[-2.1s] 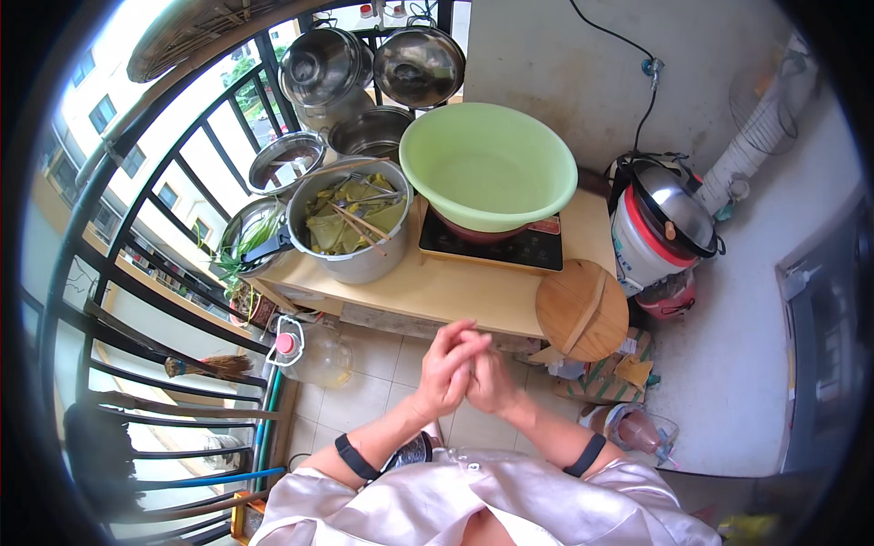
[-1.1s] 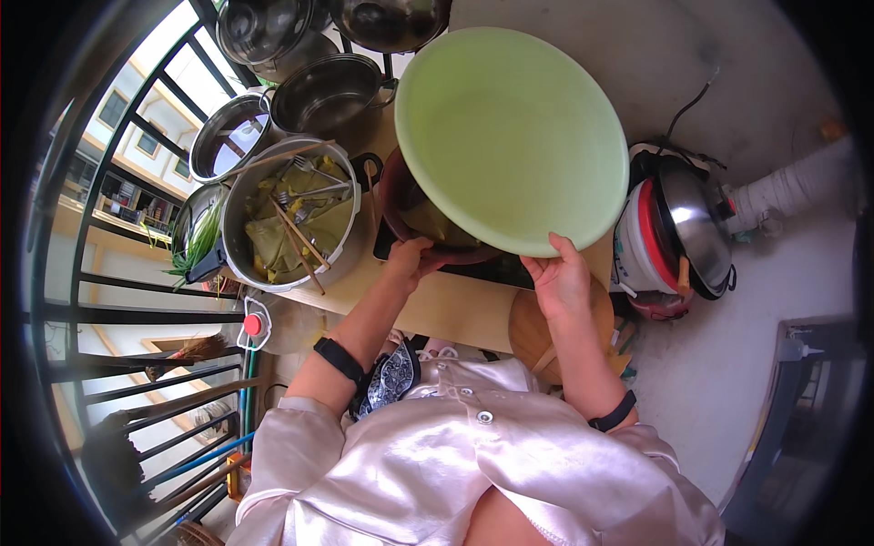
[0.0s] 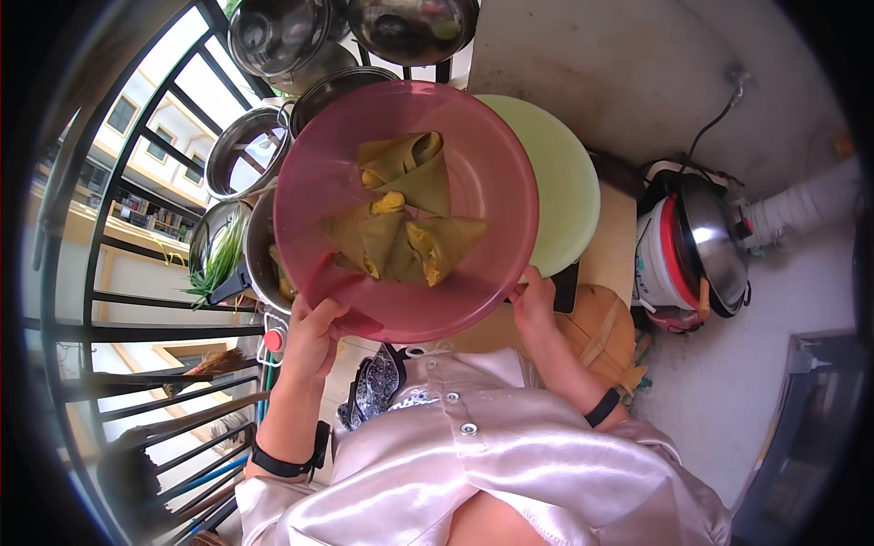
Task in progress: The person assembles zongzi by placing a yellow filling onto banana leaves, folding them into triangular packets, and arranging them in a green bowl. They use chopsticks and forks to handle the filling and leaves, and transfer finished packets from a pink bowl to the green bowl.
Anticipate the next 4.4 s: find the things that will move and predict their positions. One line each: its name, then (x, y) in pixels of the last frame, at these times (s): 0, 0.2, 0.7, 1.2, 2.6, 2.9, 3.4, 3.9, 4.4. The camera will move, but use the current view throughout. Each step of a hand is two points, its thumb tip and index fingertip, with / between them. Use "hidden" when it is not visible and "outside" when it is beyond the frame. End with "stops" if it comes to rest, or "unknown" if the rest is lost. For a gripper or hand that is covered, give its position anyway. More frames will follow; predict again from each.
light green plastic bowl: (526, 184) (580, 191) stops
translucent pink plastic bowl: (406, 210) (457, 215) (477, 207) (470, 209) (483, 214) (481, 208) (476, 208) (457, 193) (399, 177)
triangular leaf packet: (408, 168) (460, 178) (477, 167) (475, 170) (490, 179) (501, 172) (512, 162) (539, 141) (534, 127)
triangular leaf packet: (363, 233) (414, 230) (429, 218) (426, 220) (438, 225) (439, 223) (441, 226) (421, 218) (368, 210)
triangular leaf packet: (444, 244) (488, 252) (497, 240) (486, 244) (496, 251) (501, 247) (501, 250) (483, 235) (431, 210)
triangular leaf packet: (402, 261) (447, 263) (459, 253) (453, 254) (464, 263) (466, 260) (465, 262) (448, 249) (401, 233)
left hand: (339, 306)/(340, 262) (388, 291)/(392, 256) (417, 286)/(414, 249) (412, 291)/(406, 254) (423, 285)/(419, 245) (421, 279)/(419, 243) (419, 274)/(419, 244) (396, 264)/(402, 242) (355, 260)/(354, 235)
right hand: (526, 260)/(522, 254) (549, 271)/(541, 271) (526, 198)/(541, 179) (486, 183)/(494, 168) (491, 172)/(498, 158) (508, 157)/(512, 142) (518, 143)/(521, 127) (547, 115)/(542, 113) (545, 107)/(530, 104)

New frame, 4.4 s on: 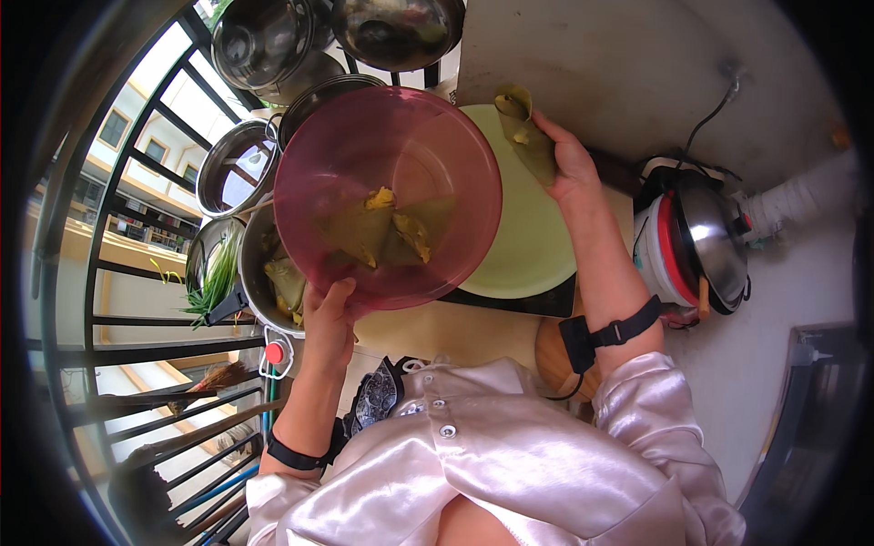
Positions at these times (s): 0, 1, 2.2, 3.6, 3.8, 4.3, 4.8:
translucent pink plastic bowl: (388, 198) (391, 204) (337, 203) (462, 226) (466, 232) (443, 224) (403, 202)
triangular leaf packet: (526, 134) (539, 143) (479, 176) stops
triangular leaf packet: (359, 228) (363, 232) (315, 235) (422, 257) (426, 258) (409, 242) (529, 104)
triangular leaf packet: (423, 225) (427, 236) (373, 223) (478, 276) (480, 283) (464, 275) (435, 238)
triangular leaf packet: (395, 250) (398, 257) (350, 251) hidden hidden (428, 276) (391, 243)
left hand: (349, 280)/(348, 253) (350, 286)/(351, 261) (310, 290)/(307, 263) (412, 302)/(398, 261) (412, 304)/(401, 263) (396, 293)/(396, 259) (359, 282)/(359, 256)
right hand: (537, 112)/(520, 109) (549, 119)/(543, 112) (492, 147)/(508, 136) (423, 231)/(432, 221) (420, 260)/(420, 228) (417, 239)/(412, 218) (552, 97)/(536, 94)

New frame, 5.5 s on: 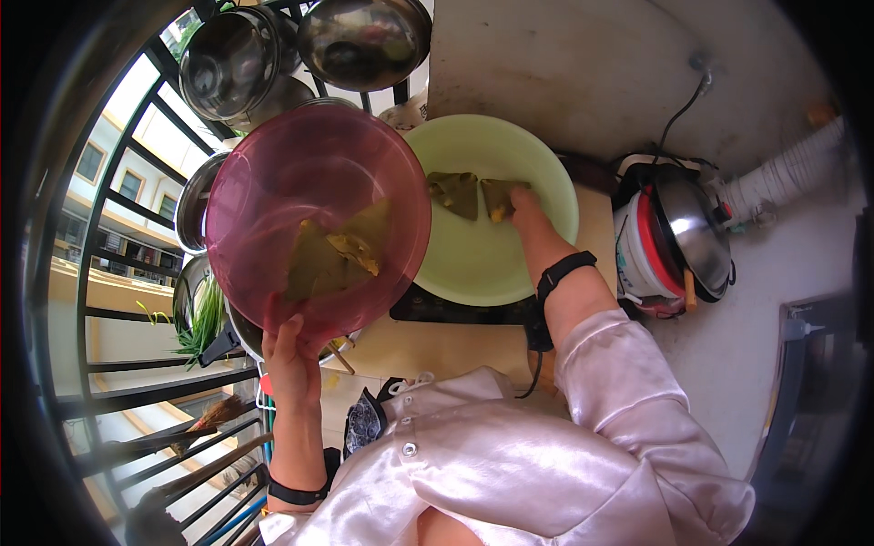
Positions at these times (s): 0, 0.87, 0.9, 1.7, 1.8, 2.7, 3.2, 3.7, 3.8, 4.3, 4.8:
translucent pink plastic bowl: (318, 222) (401, 213) (401, 213) (406, 222) (407, 224) (324, 203) (370, 206) (422, 200) (422, 200) (414, 207) (305, 196)
triangular leaf packet: (363, 235) (428, 251) (427, 250) (427, 259) (427, 261) (500, 210) (499, 244) stops
triangular leaf packet: (317, 265) (377, 256) (376, 256) (375, 263) (375, 263) (325, 248) (360, 247) (395, 240) (394, 237) (394, 243) (492, 159)
left hand: (292, 319)/(282, 289) (366, 306)/(349, 268) (368, 306)/(348, 268) (366, 304)/(351, 271) (366, 303)/(351, 270) (305, 296)/(293, 269) (344, 296)/(331, 267) (390, 299)/(357, 256) (389, 299)/(353, 256) (382, 302)/(356, 259) (303, 287)/(283, 262)
right hand: (510, 184)/(512, 186) (451, 207)/(437, 192) (452, 211)/(439, 197) (443, 258)/(431, 238) (442, 258)/(429, 242) (506, 208)/(497, 191) (511, 217)/(505, 207) (414, 218)/(424, 195) (405, 229)/(414, 204) (405, 253)/(402, 225) (500, 149)/(492, 140)

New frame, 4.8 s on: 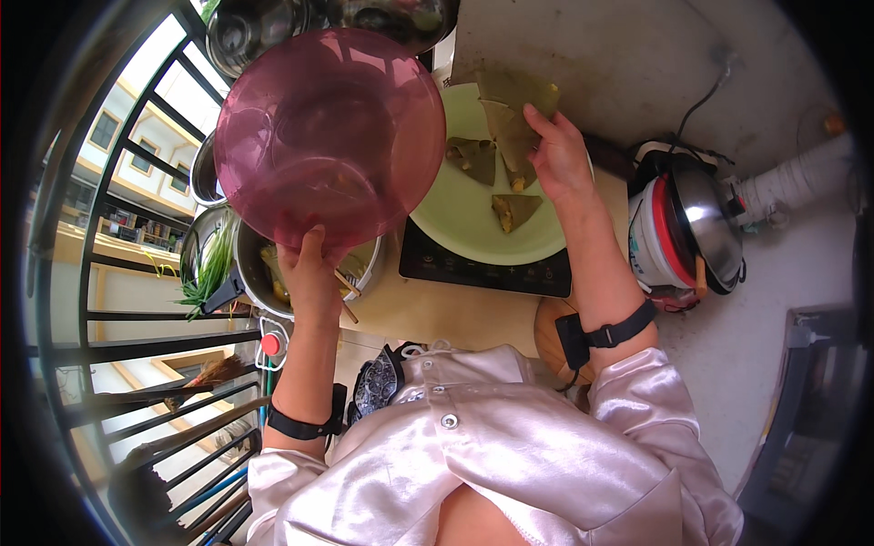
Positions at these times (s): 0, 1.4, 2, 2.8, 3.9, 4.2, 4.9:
translucent pink plastic bowl: (329, 139) (447, 121) (649, 278) (631, 261) (143, 160) (186, 154) (225, 151)
triangular leaf packet: (516, 115) hidden (466, 200) stops
left hand: (318, 227)/(300, 203) (398, 211)/(385, 180) (602, 276)/(591, 252) (597, 282)/(593, 250) (161, 220)/(158, 207) (205, 200)/(205, 192) (242, 197)/(242, 193)
right hand: (525, 109)/(517, 102) (589, 152)/(575, 134) (641, 335)/(643, 324) (628, 316)/(634, 310) (176, 143)/(184, 144) (233, 149)/(229, 151) (279, 150)/(288, 142)

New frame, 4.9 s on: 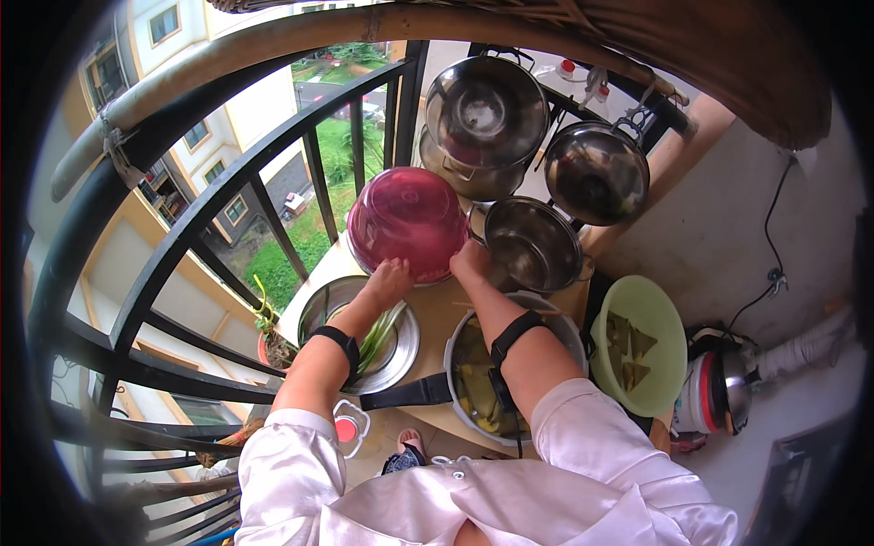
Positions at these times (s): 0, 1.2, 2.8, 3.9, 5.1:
pair of wooden chopsticks: (523, 391) (523, 391) (523, 394) (604, 378) (578, 385)
left hand: (404, 282)/(402, 277) (458, 301)/(454, 301) (475, 394)/(472, 385) (468, 378)/(468, 355) (485, 377)/(476, 354)
right hand: (461, 255)/(468, 250) (487, 266)/(486, 259) (531, 396)/(515, 398) (590, 372)/(581, 368) (580, 367)/(564, 369)

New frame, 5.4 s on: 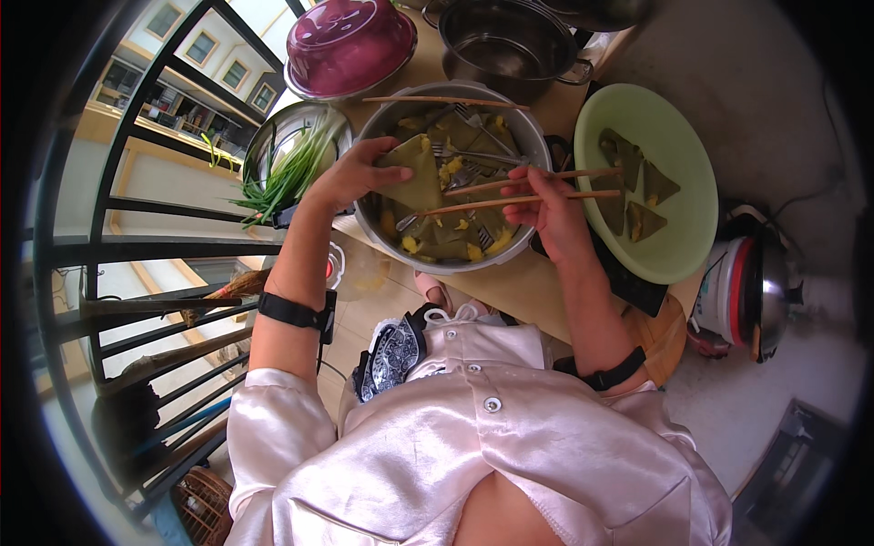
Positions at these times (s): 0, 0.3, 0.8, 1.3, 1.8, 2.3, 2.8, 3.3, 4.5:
triangular leaf packet: (412, 173) (410, 176) (410, 169) (403, 155) (404, 152) (399, 155) (384, 157) (395, 144) (617, 213)
pair of wooden chopsticks: (523, 192) (521, 190) (526, 175) (549, 166) (554, 162) (554, 164) (559, 154) (560, 204) (716, 227)
left hand: (411, 174)/(413, 156) (407, 179)/(412, 158) (408, 169)/(414, 144) (398, 154)/(397, 133) (402, 154)/(400, 132) (394, 159)/(391, 135) (373, 152)/(371, 144) (385, 145)/(377, 129) (618, 212)/(625, 185)
right hand: (535, 169)/(513, 175) (533, 170)/(513, 174) (546, 153)/(525, 157) (564, 145)/(541, 150) (558, 143)/(537, 148) (559, 145)/(541, 148) (592, 143)/(568, 137) (568, 187)/(544, 171) (711, 215)/(702, 212)

